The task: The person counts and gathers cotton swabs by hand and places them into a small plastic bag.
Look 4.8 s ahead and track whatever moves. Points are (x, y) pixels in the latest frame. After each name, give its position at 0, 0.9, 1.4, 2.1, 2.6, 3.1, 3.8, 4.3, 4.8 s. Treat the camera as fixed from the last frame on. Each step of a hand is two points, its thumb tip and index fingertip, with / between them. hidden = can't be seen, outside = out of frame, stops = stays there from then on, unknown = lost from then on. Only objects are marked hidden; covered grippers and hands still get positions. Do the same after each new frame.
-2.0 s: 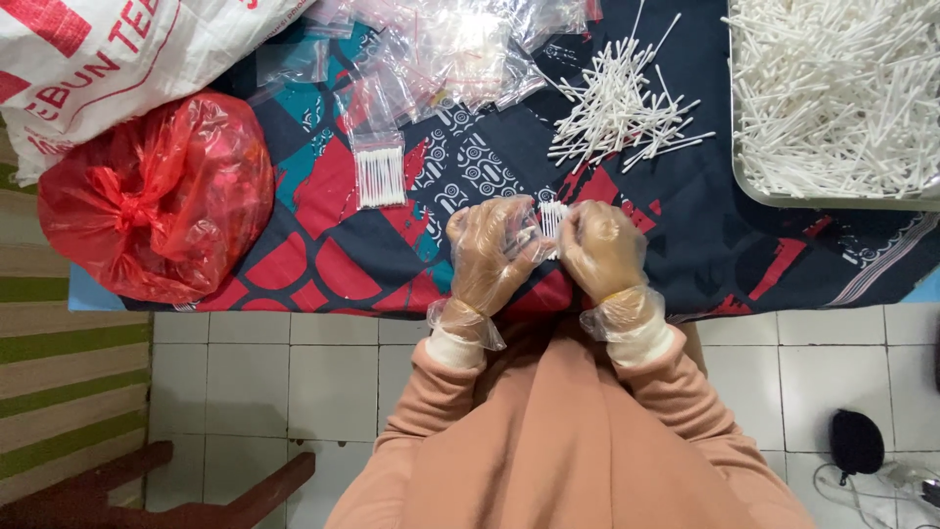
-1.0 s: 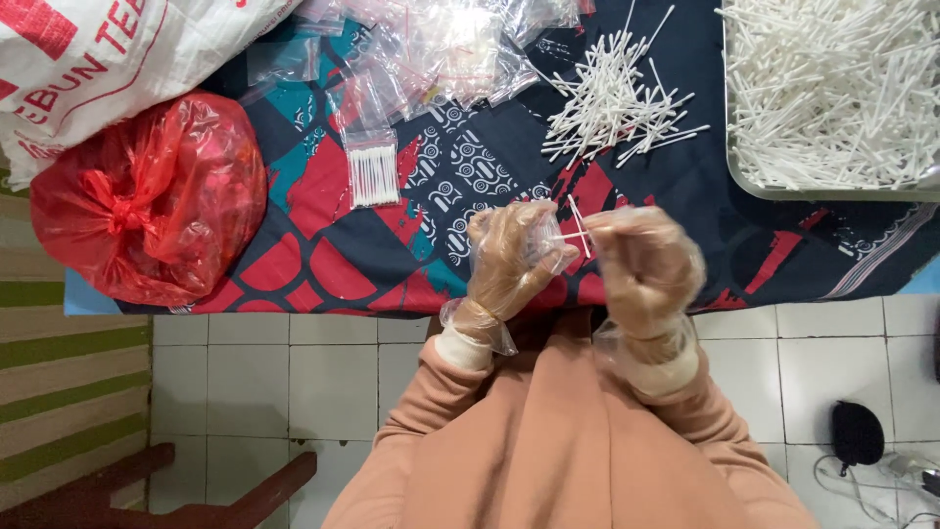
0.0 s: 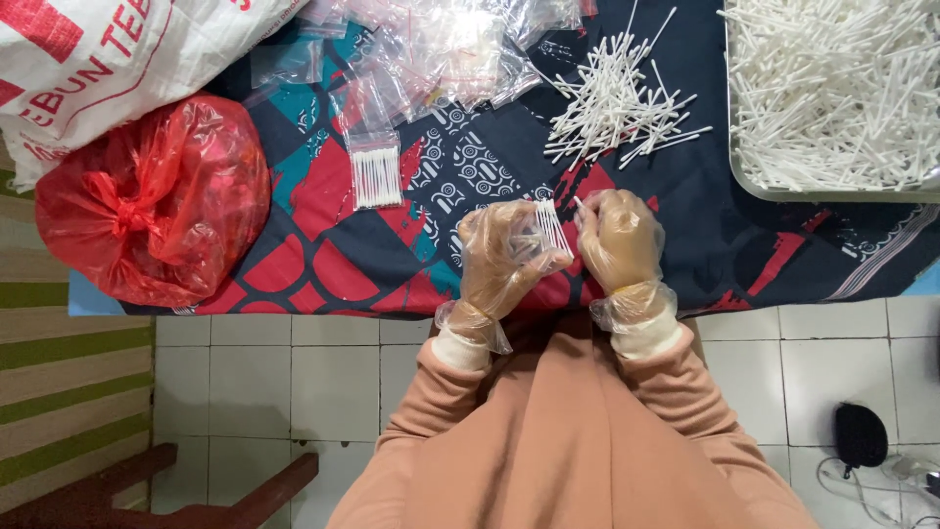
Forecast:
small clear zip bag: (535, 241) (536, 240) (545, 245) (511, 234) (540, 242) (539, 251) (489, 232) (514, 235) (545, 245)
white cotton swab: hidden hidden hidden hidden hidden hidden hidden (570, 210) (606, 227)
left hand: (568, 261)/(533, 213) (568, 248)/(543, 211) (574, 255)/(561, 211) (552, 242)/(517, 193) (572, 253)/(547, 206) (570, 263)/(556, 222) (529, 235)/(497, 206) (549, 242)/(521, 209) (573, 259)/(557, 213)
right hand: (585, 212)/(592, 211) (638, 196)/(636, 179) (557, 236)/(558, 235) (583, 217)/(591, 214) (627, 211)/(639, 214) (550, 241)/(553, 235) (554, 230)/(566, 211) (575, 210)/(574, 209) (628, 212)/(640, 216)

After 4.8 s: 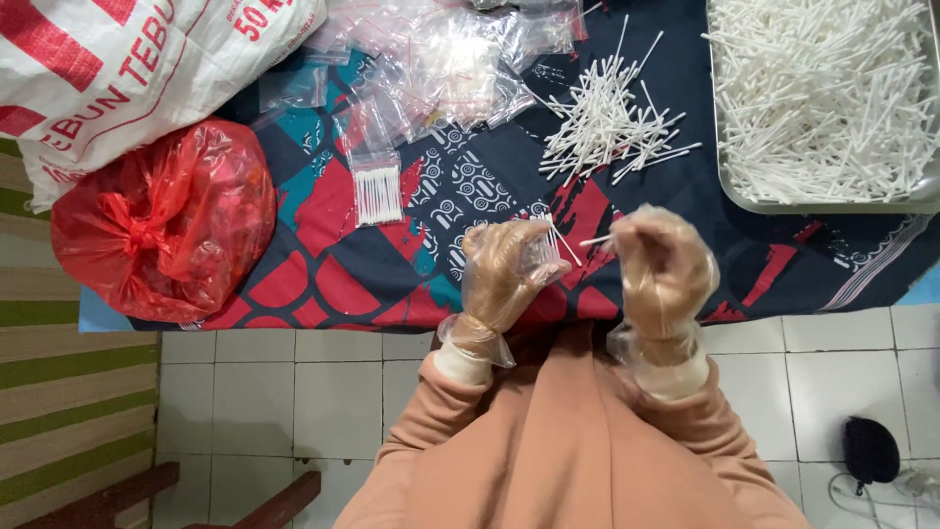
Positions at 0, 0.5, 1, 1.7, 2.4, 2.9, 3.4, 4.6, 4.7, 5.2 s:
small clear zip bag: (539, 257) (542, 259) (494, 243) (546, 262) (532, 258) (475, 242) (510, 249) (536, 259) (522, 256) (490, 247)
white cotton swab: hidden hidden hidden hidden hidden hidden hidden hidden (560, 242) (546, 227)
left hand: (567, 271)/(550, 226) (563, 269)/(553, 233) (529, 246)/(499, 217) (576, 277)/(563, 235) (556, 267)/(542, 229) (511, 243)/(480, 213) (549, 254)/(522, 219) (560, 265)/(547, 230) (555, 261)/(533, 224) (525, 251)/(496, 220)
right hand: (617, 224)/(629, 228) (560, 250)/(561, 241) (558, 231)/(564, 231) (634, 229)/(661, 219) (552, 251)/(551, 234) (547, 231)/(563, 217) (562, 233)/(564, 228) (553, 243)/(553, 236) (572, 219)/(573, 218) (552, 242)/(561, 239)

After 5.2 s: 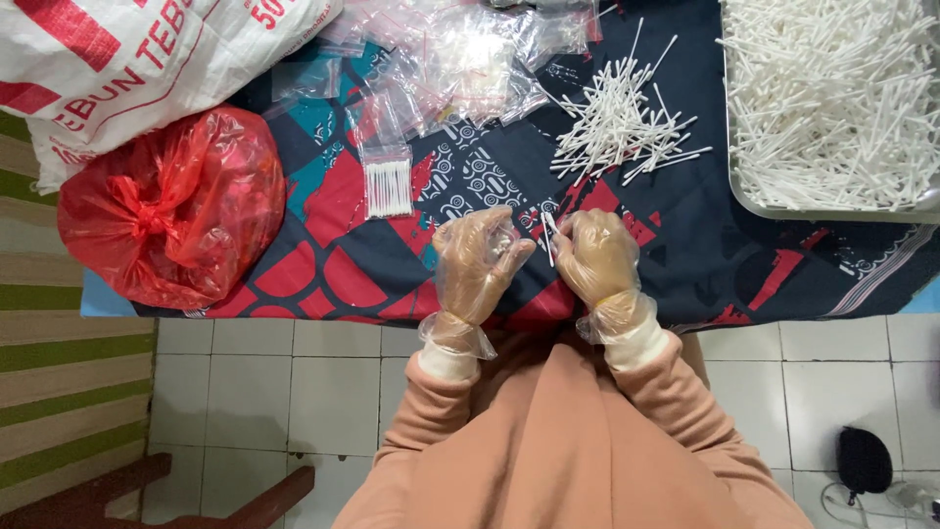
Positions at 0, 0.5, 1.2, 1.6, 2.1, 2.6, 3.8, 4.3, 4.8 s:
small clear zip bag: (501, 242) (523, 248) (558, 266) (530, 253) (504, 242) (525, 248) (502, 245) (510, 246) (525, 249)
white cotton swab: (554, 226) (583, 224) hidden hidden hidden hidden hidden hidden hidden
white cotton swab: hidden (570, 237) (570, 237) (570, 237) (555, 225) (580, 224) hidden hidden hidden
white cotton swab: hidden hidden hidden hidden hidden (562, 239) (562, 239) (553, 223) (595, 249)
left hand: (535, 247)/(508, 215) (558, 253)/(534, 218) (585, 281)/(575, 239) (567, 263)/(544, 225) (539, 247)/(513, 214) (560, 255)/(535, 219) (536, 248)/(510, 217) (542, 248)/(517, 217) (560, 255)/(538, 222)
right hand: (560, 241)/(569, 238) (584, 236)/(583, 212) (572, 253)/(573, 251) (581, 218)/(578, 221) (560, 234)/(567, 232) (583, 233)/(578, 208) (574, 221)/(576, 209) (555, 233)/(563, 232) (602, 230)/(608, 210)

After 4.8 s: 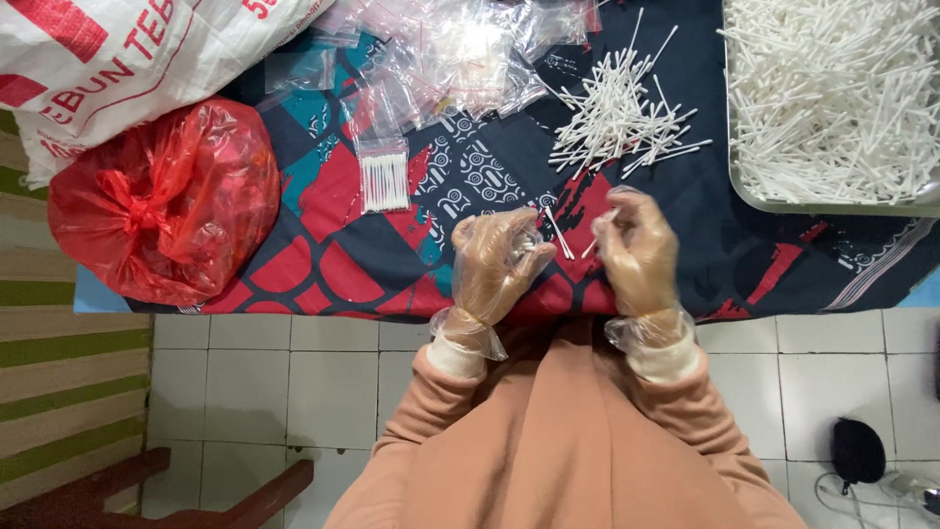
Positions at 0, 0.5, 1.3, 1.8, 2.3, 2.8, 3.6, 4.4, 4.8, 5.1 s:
small clear zip bag: (523, 244) (561, 268) (507, 239) (521, 244) (553, 256) (547, 256) (526, 245) (553, 263) (541, 256) (555, 246)
white cotton swab: (561, 234) (556, 227) (549, 218) (566, 216) (587, 249) hidden hidden hidden hidden hidden
left hand: (558, 251)/(536, 217) (590, 279)/(578, 244) (540, 242)/(515, 211) (556, 251)/(533, 217) (584, 265)/(568, 224) (572, 256)/(559, 224) (554, 249)/(536, 215) (572, 259)/(562, 243) (574, 270)/(571, 235) (586, 265)/(576, 212)
right hand: (600, 225)/(606, 204) (582, 248)/(588, 250) (549, 226)/(560, 212) (571, 221)/(570, 209) (613, 240)/(632, 239) (567, 231)/(567, 229) (552, 248)/(550, 234) (560, 243)/(559, 236) (577, 248)/(575, 208) (563, 259)/(567, 250)

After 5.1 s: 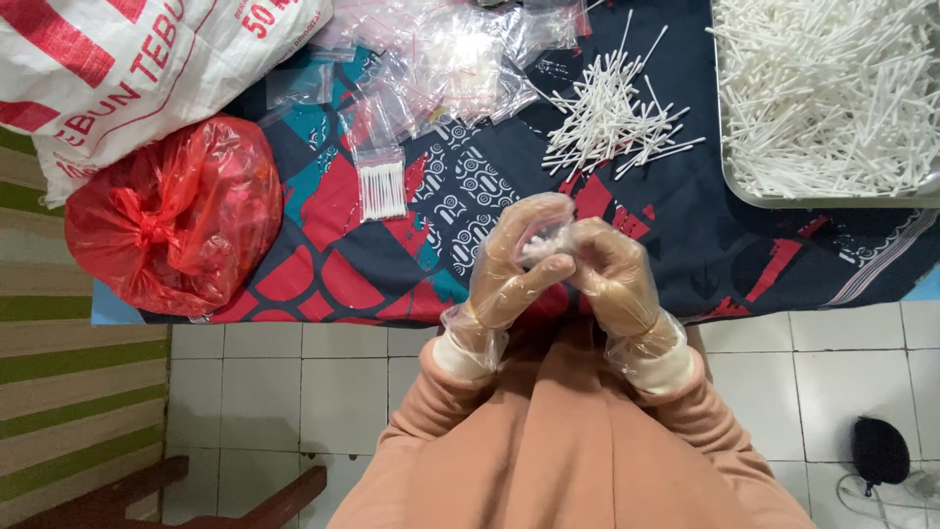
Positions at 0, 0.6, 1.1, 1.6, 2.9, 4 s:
small clear zip bag: (545, 245) (571, 229) (572, 225) (583, 227) (571, 237) (572, 260)
left hand: (574, 263)/(564, 211) (579, 246)/(572, 236) (563, 243)/(562, 237) (567, 245)/(571, 244) (563, 242)/(565, 242) (560, 252)/(560, 247)
right hand: (554, 257)/(558, 249) (573, 240)/(579, 244) (577, 244)/(582, 251) (575, 237)/(584, 243) (579, 240)/(588, 245) (591, 247)/(599, 234)

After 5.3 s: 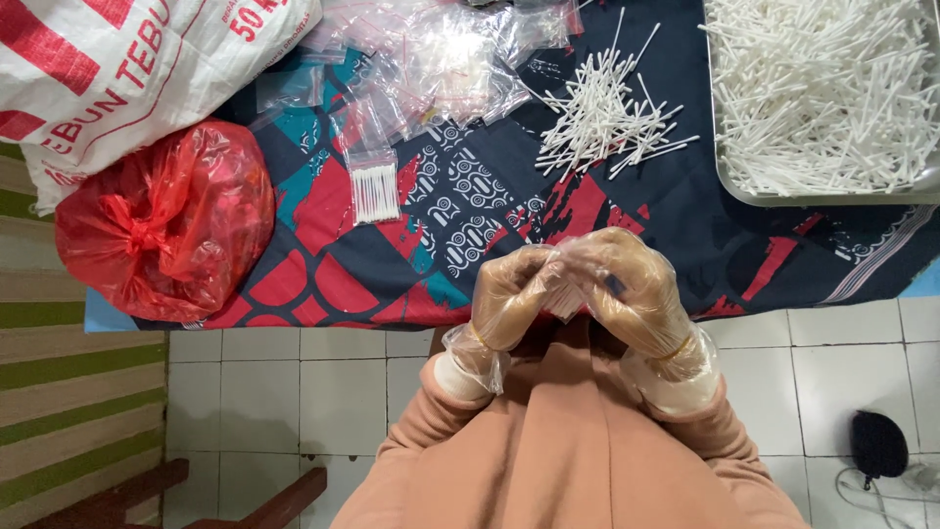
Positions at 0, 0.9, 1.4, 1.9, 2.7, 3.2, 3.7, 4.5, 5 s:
left hand: (561, 261)/(565, 258) (578, 260)/(583, 252) (578, 262)/(582, 252) (568, 263)/(573, 258) (573, 271)/(576, 266) (553, 252)/(554, 250) (546, 250)/(545, 247) (573, 266)/(575, 253) (574, 251)/(583, 256)
right hand: (572, 257)/(561, 234) (586, 254)/(585, 254) (587, 261)/(580, 263) (575, 265)/(571, 263) (566, 277)/(554, 269) (580, 268)/(578, 267) (594, 255)/(605, 253) (580, 254)/(578, 261) (596, 240)/(594, 249)

